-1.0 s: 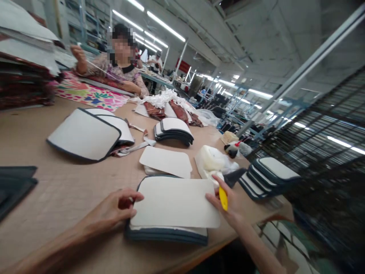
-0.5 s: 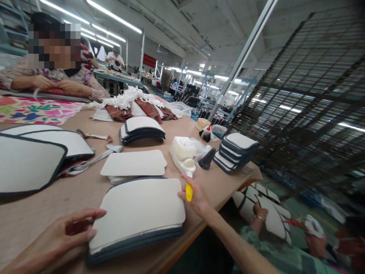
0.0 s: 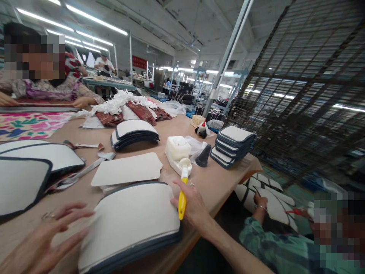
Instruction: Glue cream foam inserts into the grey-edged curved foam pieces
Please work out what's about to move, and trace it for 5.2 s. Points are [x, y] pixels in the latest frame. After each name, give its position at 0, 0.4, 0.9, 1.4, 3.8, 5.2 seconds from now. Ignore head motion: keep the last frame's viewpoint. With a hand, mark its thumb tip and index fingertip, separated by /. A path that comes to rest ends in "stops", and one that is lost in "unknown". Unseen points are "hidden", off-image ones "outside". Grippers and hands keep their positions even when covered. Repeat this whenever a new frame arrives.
yellow-handled glue brush: [182, 198] [187, 210] [192, 213] [196, 215] hidden hidden
cream foam insert: [132, 222] [131, 210] [146, 201] [143, 206] [98, 244] [73, 220]
grey-edged curved foam piece: [20, 186] [20, 186] [20, 186] [20, 186] [20, 186] [36, 186]
left hand: [89, 225]/[97, 214] [162, 222]/[173, 216] [173, 213]/[183, 204] [161, 211]/[178, 205] [96, 246]/[102, 216] outside
right hand: [174, 201]/[171, 183] [176, 213]/[176, 198] unknown

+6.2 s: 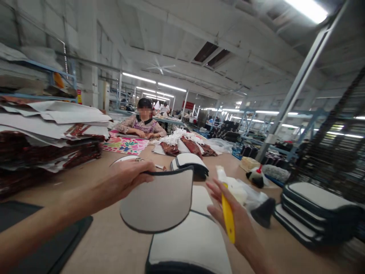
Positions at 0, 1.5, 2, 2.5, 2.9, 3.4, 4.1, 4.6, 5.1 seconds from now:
yellow-handled glue brush: [226, 207] [263, 202] [268, 215] [262, 222] [277, 217] [183, 171] [212, 178] [180, 184] [219, 189]
grey-edged curved foam piece: [158, 200] [188, 235] stops
cream foam insert: [201, 198] [201, 198] [201, 198] [201, 198] [201, 198] [201, 198] [201, 198] [201, 198] [188, 197]
right hand: [208, 209]/[212, 184] [253, 195]/[254, 206] [257, 207]/[258, 215] [255, 218]/[252, 218] [256, 206]/[258, 207] [177, 170]/[179, 175] [208, 177]/[209, 181] [175, 185]/[176, 189] [213, 191]/[214, 193]

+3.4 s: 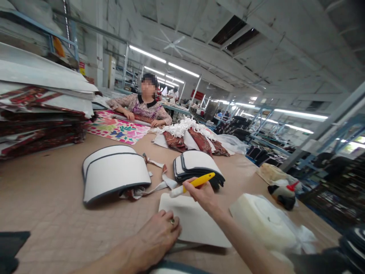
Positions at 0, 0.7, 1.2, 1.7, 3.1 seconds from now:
yellow-handled glue brush: [193, 184] [238, 200] [187, 209] [254, 226] [236, 199]
left hand: [175, 238]/[179, 233] [177, 232]/[180, 233] [182, 194]/[181, 199] [172, 221]/[184, 201] [155, 230]/[178, 212]
right hand: [184, 182]/[185, 188] [231, 198]/[232, 202] [179, 211]/[179, 217] [242, 227]/[242, 230] [228, 198]/[228, 202]

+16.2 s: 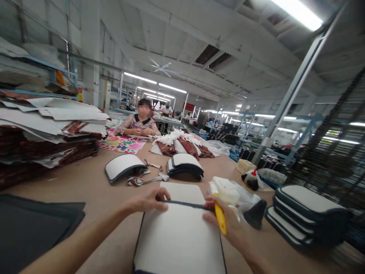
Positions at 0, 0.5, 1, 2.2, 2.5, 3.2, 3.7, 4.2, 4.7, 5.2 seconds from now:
yellow-handled glue brush: [219, 213] [205, 175] [196, 176] [169, 203] [221, 213] [242, 251] [203, 195] [199, 183] [249, 222] [233, 227]
grey-edged curved foam piece: [179, 238] [183, 248] stops
cream foam insert: [182, 193] [182, 193] [182, 193] [182, 193] [182, 193] [182, 193] [181, 193] [178, 179] [206, 235] [199, 246]
right hand: [203, 214]/[203, 202] [197, 171]/[194, 174] [188, 173]/[192, 177] [161, 206]/[161, 211] [211, 211]/[215, 216] [225, 251]/[227, 257] [198, 201]/[194, 190] [198, 185]/[193, 177] [223, 220]/[227, 204] [213, 228]/[219, 210]

